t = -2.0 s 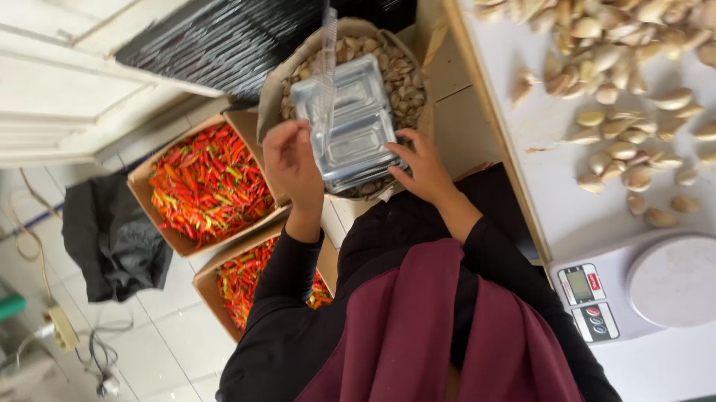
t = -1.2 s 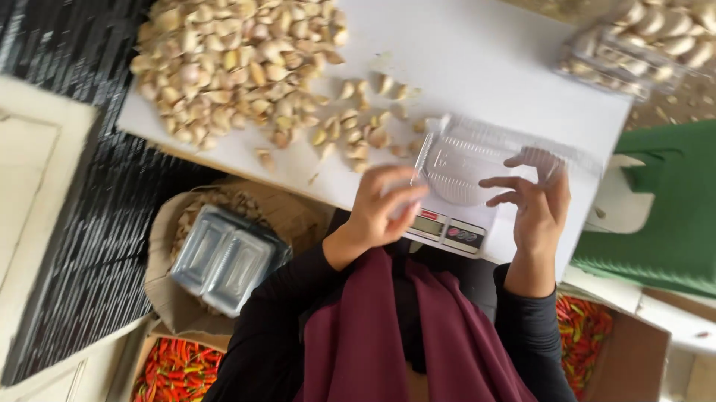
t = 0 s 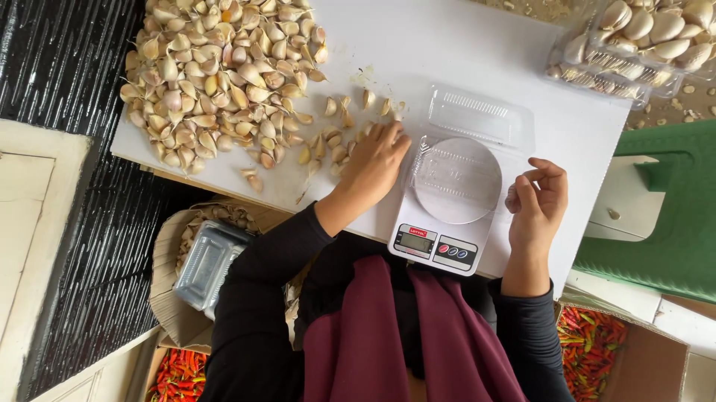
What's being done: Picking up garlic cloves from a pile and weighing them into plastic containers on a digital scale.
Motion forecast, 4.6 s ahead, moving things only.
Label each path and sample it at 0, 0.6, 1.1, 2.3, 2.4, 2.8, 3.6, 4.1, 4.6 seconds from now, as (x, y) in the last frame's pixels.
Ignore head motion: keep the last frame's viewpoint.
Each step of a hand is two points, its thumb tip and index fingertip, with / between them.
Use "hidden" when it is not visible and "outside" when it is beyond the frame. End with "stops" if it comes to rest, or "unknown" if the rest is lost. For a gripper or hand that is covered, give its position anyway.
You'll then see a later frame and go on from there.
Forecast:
pale garlic clove: hidden (388, 123) hidden (423, 153) stops
small bunch of garlic cloves: hidden hidden hidden hidden hidden (389, 118) (364, 127) (374, 128) (387, 124)
left hand: (394, 152)/(402, 146) (393, 140)/(393, 144) (440, 162)/(455, 158) (394, 141)/(398, 104) (399, 143)/(404, 117) (388, 148)/(389, 138) (380, 154)/(378, 127) (385, 148)/(381, 123) (391, 141)/(398, 128)
right hand: (522, 179)/(532, 164) (518, 179)/(523, 167) (517, 179)/(523, 168) (514, 183)/(523, 166) (513, 182)/(521, 165) (510, 182)/(520, 166) (509, 184)/(514, 170) stops

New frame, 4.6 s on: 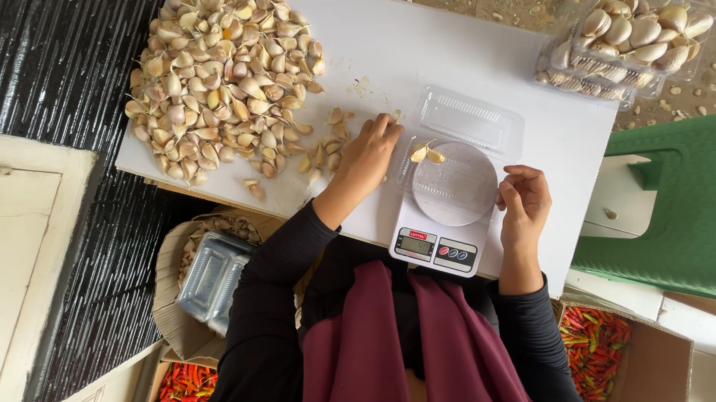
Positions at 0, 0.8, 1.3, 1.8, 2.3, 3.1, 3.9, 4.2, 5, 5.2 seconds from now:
small bunch of garlic cloves: (385, 131) (385, 138) (388, 139) (395, 128) (381, 131) (433, 173) (437, 179) stops
left hand: (389, 147)/(395, 134) (375, 169)/(386, 152) (385, 162)/(386, 151) (394, 146)/(397, 138) (380, 137)/(383, 137) (418, 174)/(427, 166) (412, 173)/(418, 156) (416, 176)/(420, 152) (411, 178)/(414, 160) (410, 178)/(416, 163)
right hand: (505, 183)/(507, 171) (508, 187)/(510, 173) (507, 188)/(510, 174) (506, 187)/(508, 174) (505, 188)/(507, 175) (506, 190)/(506, 177) (530, 178)/(533, 168) (448, 173)/(441, 157) (429, 165)/(428, 157) (426, 163)/(431, 152)

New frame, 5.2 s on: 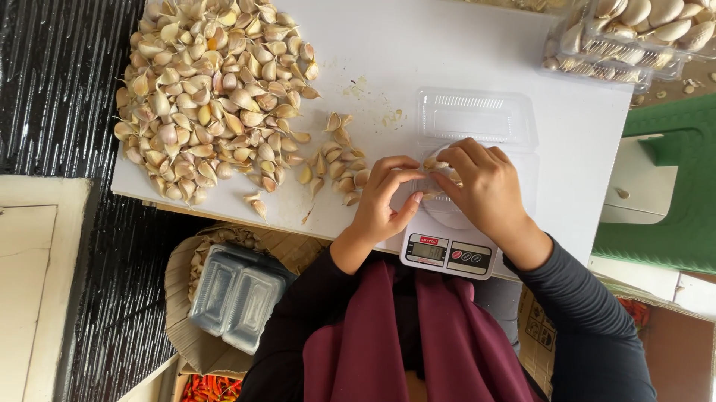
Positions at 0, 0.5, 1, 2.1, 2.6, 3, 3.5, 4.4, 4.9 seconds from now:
cream garlic clove: (456, 177) (459, 180) hidden hidden (437, 176) (440, 179) (443, 182) hidden hidden
small bunch of garlic cloves: (439, 192) (439, 192) hidden hidden hidden hidden (458, 189) hidden hidden
right hand: (434, 171)/(439, 160) (465, 183)/(459, 174) (443, 173)/(447, 177) (438, 195)/(437, 186) (438, 184)/(441, 173) (442, 174)/(446, 172) (445, 186)/(442, 181) (425, 196)/(430, 186) (438, 178)/(441, 178)

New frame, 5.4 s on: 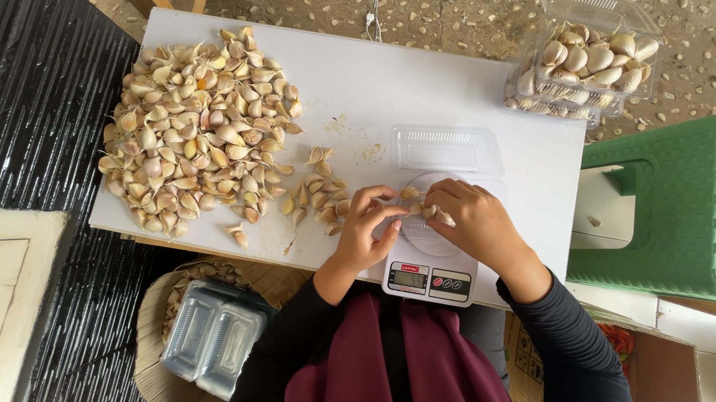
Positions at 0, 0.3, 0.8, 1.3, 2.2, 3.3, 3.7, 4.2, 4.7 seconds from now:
small bunch of garlic cloves: (440, 216) (425, 223) (425, 223) (425, 223) (415, 217) (439, 208) (448, 205) (442, 209) (418, 213)
right hand: (433, 217)/(434, 210) (436, 213)/(435, 208) (414, 216)/(417, 206) (422, 203)/(424, 201) (416, 199)/(417, 194) (419, 201)/(415, 199) (453, 215)/(445, 196) (443, 217)/(437, 207) (422, 216)/(424, 215)

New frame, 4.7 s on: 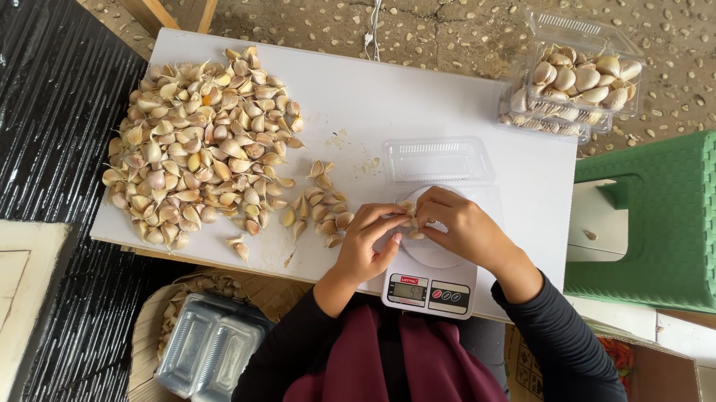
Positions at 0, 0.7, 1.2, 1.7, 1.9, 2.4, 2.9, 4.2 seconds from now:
left hand: (399, 233)/(412, 217) (402, 233)/(410, 225) (401, 233)/(406, 216) (400, 231)/(402, 212) (401, 233)/(404, 215) (400, 232)/(405, 223) (369, 224)/(375, 210) (329, 234)/(315, 215)
right hand: (420, 229)/(423, 228) (414, 230)/(417, 228) (412, 229)/(413, 229) (432, 234)/(431, 227) (431, 238)/(429, 231) (421, 239)/(421, 236) (409, 223)/(410, 215) (344, 221)/(322, 209)

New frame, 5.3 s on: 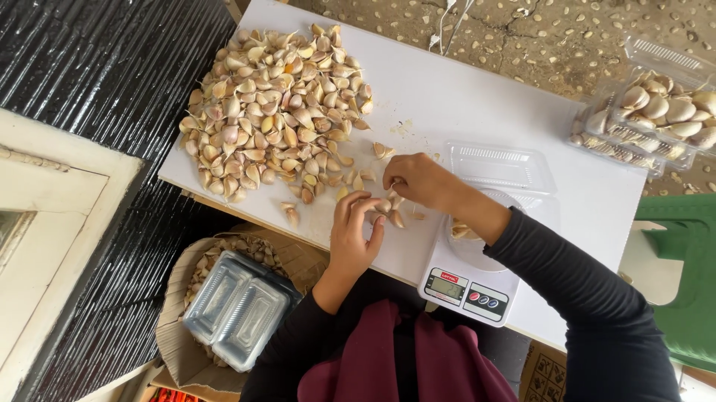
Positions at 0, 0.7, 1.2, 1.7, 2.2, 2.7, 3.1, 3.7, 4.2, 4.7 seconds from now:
handful of garlic cloves: (397, 185) (520, 202) (506, 187) (551, 175) (509, 186) (493, 206) (494, 211) (508, 209) stops
small yellow garlic clove: hidden hidden (510, 155) (510, 155) (510, 155) (510, 155) (510, 155) (510, 155) (507, 168) (529, 171)
left hand: (380, 217)/(379, 200) (501, 243)/(500, 206) (503, 219)/(500, 188) (488, 218)/(488, 181) (490, 219)/(491, 181) (485, 218)/(490, 180) stops
right hand: (396, 186)/(392, 189) (510, 212)/(515, 209) (489, 196)/(498, 194) (532, 183)/(539, 179) (495, 192)/(498, 184) (500, 208)/(493, 199) (516, 208)/(489, 196) (542, 161)/(527, 146) (506, 173)/(496, 164) (529, 179)/(518, 170)

